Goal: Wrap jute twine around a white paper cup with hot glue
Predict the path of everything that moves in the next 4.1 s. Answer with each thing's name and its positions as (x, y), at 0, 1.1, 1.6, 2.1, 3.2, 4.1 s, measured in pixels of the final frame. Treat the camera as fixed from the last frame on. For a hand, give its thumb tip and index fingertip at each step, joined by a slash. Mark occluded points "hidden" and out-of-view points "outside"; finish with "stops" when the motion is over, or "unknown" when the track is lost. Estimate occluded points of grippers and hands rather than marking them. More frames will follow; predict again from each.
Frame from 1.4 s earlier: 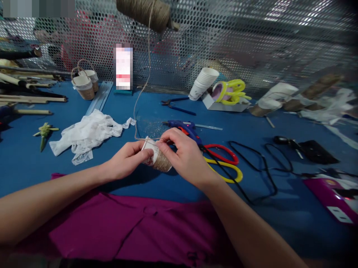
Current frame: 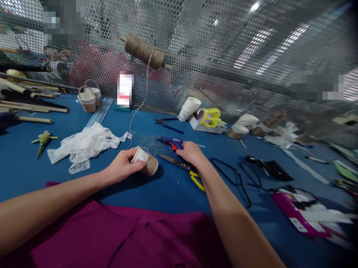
blue hot glue gun: (175, 144) (183, 167) (183, 171) (185, 170) hidden hidden
right hand: (174, 146)/(176, 144) (172, 174)/(182, 185) (171, 177)/(183, 193) (172, 176)/(184, 191) unknown

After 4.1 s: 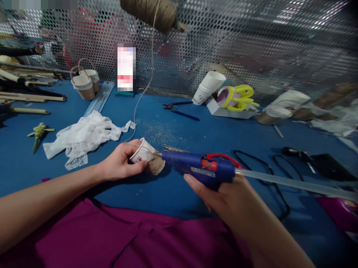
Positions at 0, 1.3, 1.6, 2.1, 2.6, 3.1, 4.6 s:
blue hot glue gun: hidden (202, 170) (202, 171) (203, 169) (199, 164) stops
left hand: (148, 161)/(144, 168) (148, 162)/(139, 170) (148, 162)/(143, 168) (148, 163)/(139, 170) (148, 164)/(138, 172) stops

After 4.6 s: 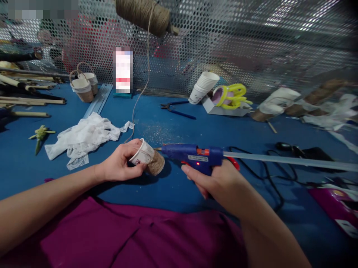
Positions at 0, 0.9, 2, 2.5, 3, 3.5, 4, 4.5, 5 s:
white paper cup partly wrapped in twine: (148, 157) (146, 158) (150, 162) (150, 163) (151, 163) (150, 162) (147, 161) (145, 151) (147, 146)
blue hot glue gun: (196, 158) (176, 130) stops
jute twine strand: (143, 90) (143, 90) (149, 96) (147, 97) (147, 96) (147, 96) (147, 95) (138, 93) (141, 94)
left hand: (146, 163)/(139, 170) (145, 161)/(144, 164) (147, 167)/(141, 171) (148, 168)/(141, 173) (148, 169)/(141, 174) (146, 169)/(141, 173) (143, 164)/(137, 174) (141, 154)/(141, 160) (145, 153)/(148, 148)
right hand: (181, 167)/(203, 189) (177, 127)/(179, 129) (156, 139)/(161, 144) (158, 139)/(163, 147) (154, 143)/(159, 150) (154, 143)/(157, 150) (153, 142)/(155, 150) (152, 151)/(148, 143) (151, 156)/(152, 135)

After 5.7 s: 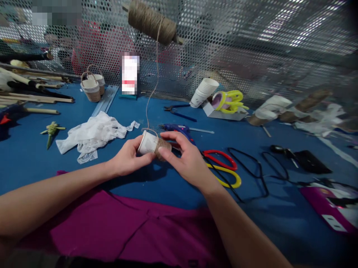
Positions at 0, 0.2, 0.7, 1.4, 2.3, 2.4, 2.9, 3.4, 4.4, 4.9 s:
white paper cup partly wrapped in twine: (154, 145) (156, 153) (158, 156) (155, 151) (156, 150) (156, 150) (155, 150) (153, 148) (151, 146) (150, 145)
blue hot glue gun: (181, 130) (181, 130) (181, 130) (181, 130) (181, 130) (181, 130) (184, 126) (199, 131) (192, 157) (192, 157)
left hand: (157, 155)/(157, 147) (158, 164)/(159, 160) (157, 165)/(157, 165) (153, 148)/(152, 155) (156, 156)/(158, 152) (156, 156)/(158, 153) (155, 156)/(157, 152) (154, 153)/(157, 149) unknown
right hand: (159, 149)/(160, 137) (162, 145)/(161, 142) (161, 147)/(164, 149) (164, 144)/(161, 142) (170, 139)/(170, 135) (184, 129)/(180, 131) (187, 134)/(187, 130) (187, 145)/(185, 140) (184, 171)/(176, 168) (186, 166)/(178, 167)

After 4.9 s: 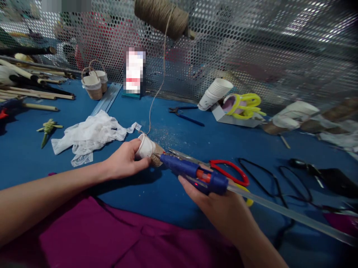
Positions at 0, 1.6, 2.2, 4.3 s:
left hand: (151, 159)/(156, 153) (148, 161)/(152, 158) (149, 161)/(154, 155) (149, 165)/(150, 166)
right hand: (188, 179)/(180, 179) (196, 181)/(178, 177) (187, 174)/(182, 179) (199, 177)/(179, 171)

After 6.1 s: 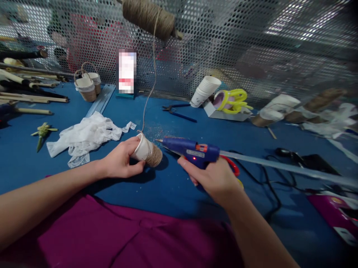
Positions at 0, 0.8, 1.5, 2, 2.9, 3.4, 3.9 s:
white paper cup partly wrapped in twine: (148, 150) (152, 160) (156, 170) (159, 179) (155, 168) stops
blue hot glue gun: (194, 153) (187, 136) stops
jute twine strand: (151, 92) (151, 92) (148, 98) (152, 97) (151, 100) stops
left hand: (144, 161)/(146, 161) (148, 171)/(152, 174) (150, 180)/(154, 179) (150, 190)/(154, 195) (151, 179)/(152, 174) (151, 181)/(153, 178) (150, 181)/(151, 181)
right hand: (183, 157)/(181, 161) (178, 132)/(177, 139) (167, 142)/(160, 149) (157, 148)/(145, 158) (170, 145)/(171, 149) (165, 145)/(165, 151) (161, 148)/(162, 154)

